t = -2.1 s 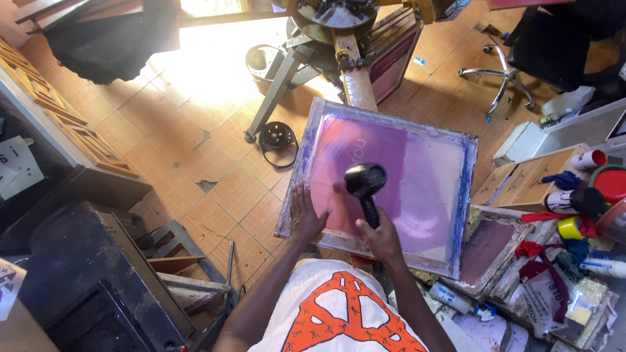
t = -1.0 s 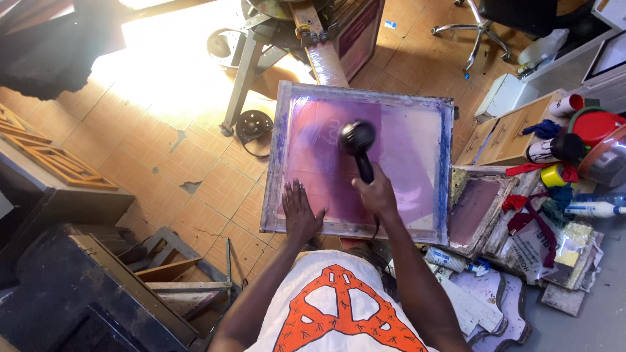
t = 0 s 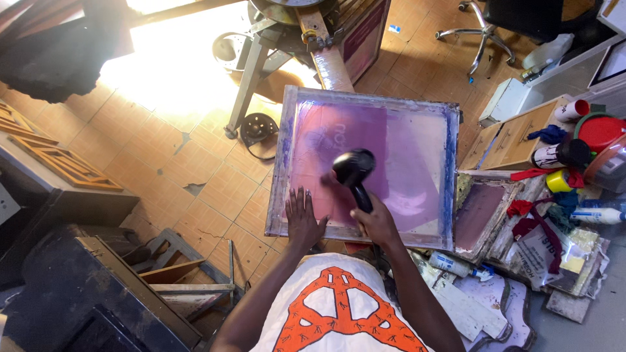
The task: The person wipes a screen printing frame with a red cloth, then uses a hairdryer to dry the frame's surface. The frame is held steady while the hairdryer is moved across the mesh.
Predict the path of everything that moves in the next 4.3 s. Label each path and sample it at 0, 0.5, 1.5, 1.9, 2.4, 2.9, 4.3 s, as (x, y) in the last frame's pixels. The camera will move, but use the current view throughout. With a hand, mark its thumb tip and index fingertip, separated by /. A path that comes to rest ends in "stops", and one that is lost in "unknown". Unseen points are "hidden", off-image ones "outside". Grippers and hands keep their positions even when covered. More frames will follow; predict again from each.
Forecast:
black hairdryer: (353, 172) (366, 195) (381, 200) (405, 203) (401, 206) (404, 184) (321, 128)
left hand: (331, 218)/(309, 193) (337, 223)/(314, 197) (346, 224)/(324, 197) (349, 226)/(329, 199) (353, 227)/(335, 199) (349, 226)/(330, 198) (316, 216)/(290, 199)
right hand: (353, 211)/(355, 200) (362, 235)/(366, 225) (375, 240)/(380, 228) (393, 243)/(401, 230) (391, 245)/(396, 233) (391, 222)/(399, 208) (327, 170)/(328, 154)

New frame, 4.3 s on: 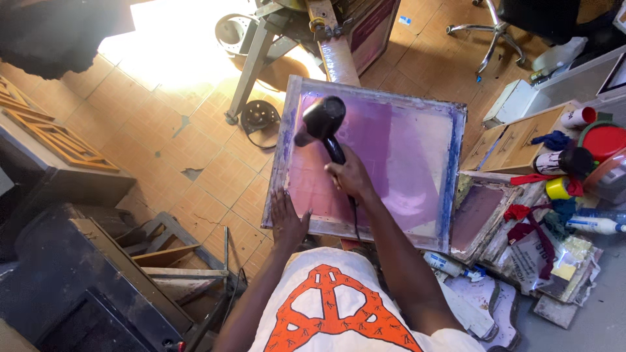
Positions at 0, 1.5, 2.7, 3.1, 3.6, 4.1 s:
black hairdryer: (323, 122) (370, 181) (359, 171) (374, 177) (386, 185) (383, 184)
left hand: (313, 211)/(288, 193) (307, 209)/(285, 193) (305, 207)/(283, 192) (312, 210)/(290, 194) (329, 216)/(311, 196) (326, 214)/(307, 193)
right hand: (326, 166)/(329, 150) (367, 223)/(369, 210) (355, 216)/(358, 203) (367, 221)/(369, 211) (377, 228)/(380, 214) (375, 226)/(379, 211)

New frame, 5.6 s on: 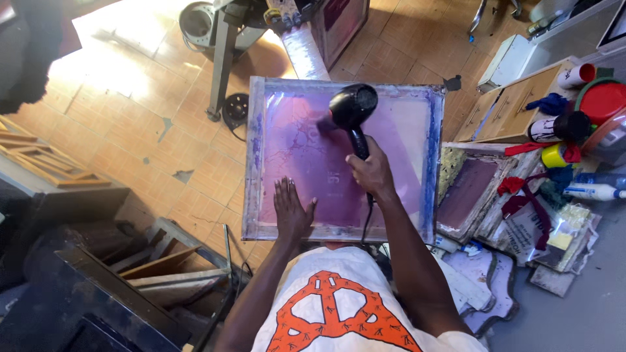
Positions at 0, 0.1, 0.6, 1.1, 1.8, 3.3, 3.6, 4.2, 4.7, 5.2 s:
black hairdryer: (352, 110) (343, 110) (350, 115) (439, 114) (440, 192) (298, 229) (370, 223) (394, 180) (378, 150) (370, 137)
left hand: (318, 201)/(291, 183) (318, 200)/(292, 183) (326, 198)/(295, 181) (369, 212)/(344, 186) (381, 224)/(364, 191) (282, 239)/(264, 227) (304, 225)/(296, 212) (328, 199)/(316, 185) (308, 192)/(302, 186) (294, 188)/(271, 179)
right hand: (349, 159)/(354, 143) (345, 155)/(350, 139) (355, 158)/(355, 144) (431, 158)/(437, 144) (429, 232)/(433, 227) (302, 262)/(307, 252) (363, 261)/(369, 250) (392, 217)/(395, 211) (380, 188)/(384, 180) (370, 177)/(373, 167)

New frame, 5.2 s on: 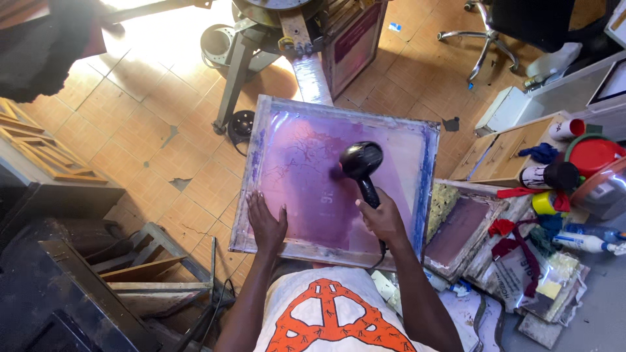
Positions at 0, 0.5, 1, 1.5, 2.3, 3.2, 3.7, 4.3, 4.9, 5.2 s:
black hairdryer: (361, 164) (342, 156) (304, 161) (277, 146) (283, 190) (287, 224) (391, 225) (441, 247) (444, 211) (446, 184)
left hand: (283, 206)/(262, 195) (288, 205)/(261, 194) (289, 207)/(261, 195) (282, 228)/(256, 217) (255, 242)/(246, 237) (266, 249)/(255, 242) (309, 237)/(303, 223) (363, 253)/(350, 217) (350, 239)/(333, 207) (344, 230)/(324, 198)
right hand: (357, 203)/(361, 193) (343, 193)/(350, 183) (311, 197)/(316, 190) (290, 183)/(294, 173) (301, 229)/(301, 218) (304, 261)/(303, 251) (386, 266)/(387, 261) (419, 280)/(421, 281) (422, 243)/(425, 244) (423, 219)/(427, 215)

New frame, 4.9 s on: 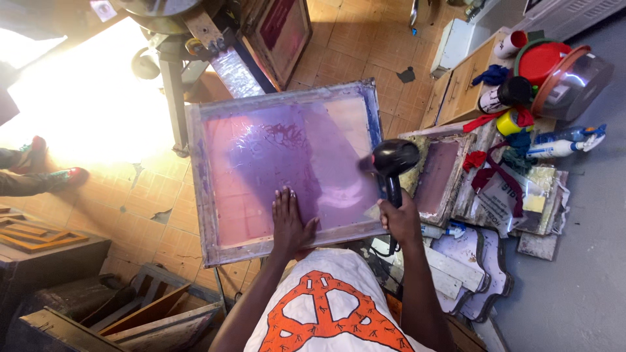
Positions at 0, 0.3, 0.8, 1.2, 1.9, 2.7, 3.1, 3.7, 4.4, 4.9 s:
black hairdryer: (392, 162) (386, 136) (380, 98) (363, 88) (297, 108) (251, 115) (249, 98) (221, 95) (212, 123) (259, 131)
left hand: (319, 219)/(293, 193) (310, 211)/(281, 187) (298, 198)/(268, 179) (288, 186)/(256, 170) (275, 168)/(243, 156) (265, 176)/(230, 168) (264, 184)/(234, 174) (262, 187)/(235, 175) (257, 187)/(236, 178) (263, 201)/(244, 192)
right hand: (381, 200)/(384, 200) (375, 176)/(378, 172) (370, 139)/(373, 134) (355, 133)/(357, 125) (300, 146)/(303, 141) (266, 149)/(269, 143) (261, 140)/(261, 131) (237, 136)/(236, 127) (226, 160)/(229, 155) (270, 168)/(271, 163)

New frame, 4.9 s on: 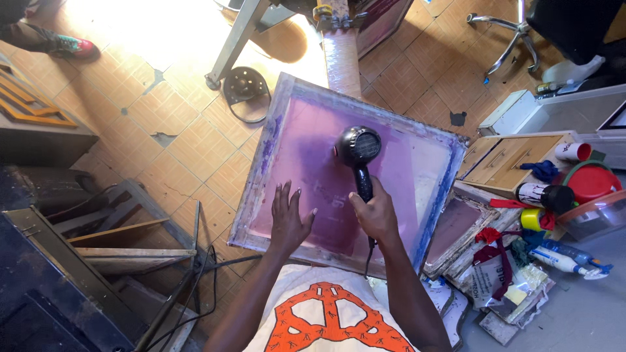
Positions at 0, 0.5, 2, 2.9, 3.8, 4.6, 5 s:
black hairdryer: (358, 151) (305, 166) (418, 271) (444, 290) (477, 205) (491, 155) (467, 143)
left hand: (317, 211)/(300, 191) (296, 232)/(270, 213) (354, 266)/(361, 231) (368, 268)/(371, 222) (400, 223)/(397, 179) (414, 208)/(399, 168) (410, 203)/(392, 165)
right hand: (352, 194)/(354, 188) (313, 206)/(316, 196) (405, 312)/(404, 299) (416, 316)/(418, 318) (458, 238)/(459, 237) (476, 192)/(476, 184) (455, 187)/(455, 177)

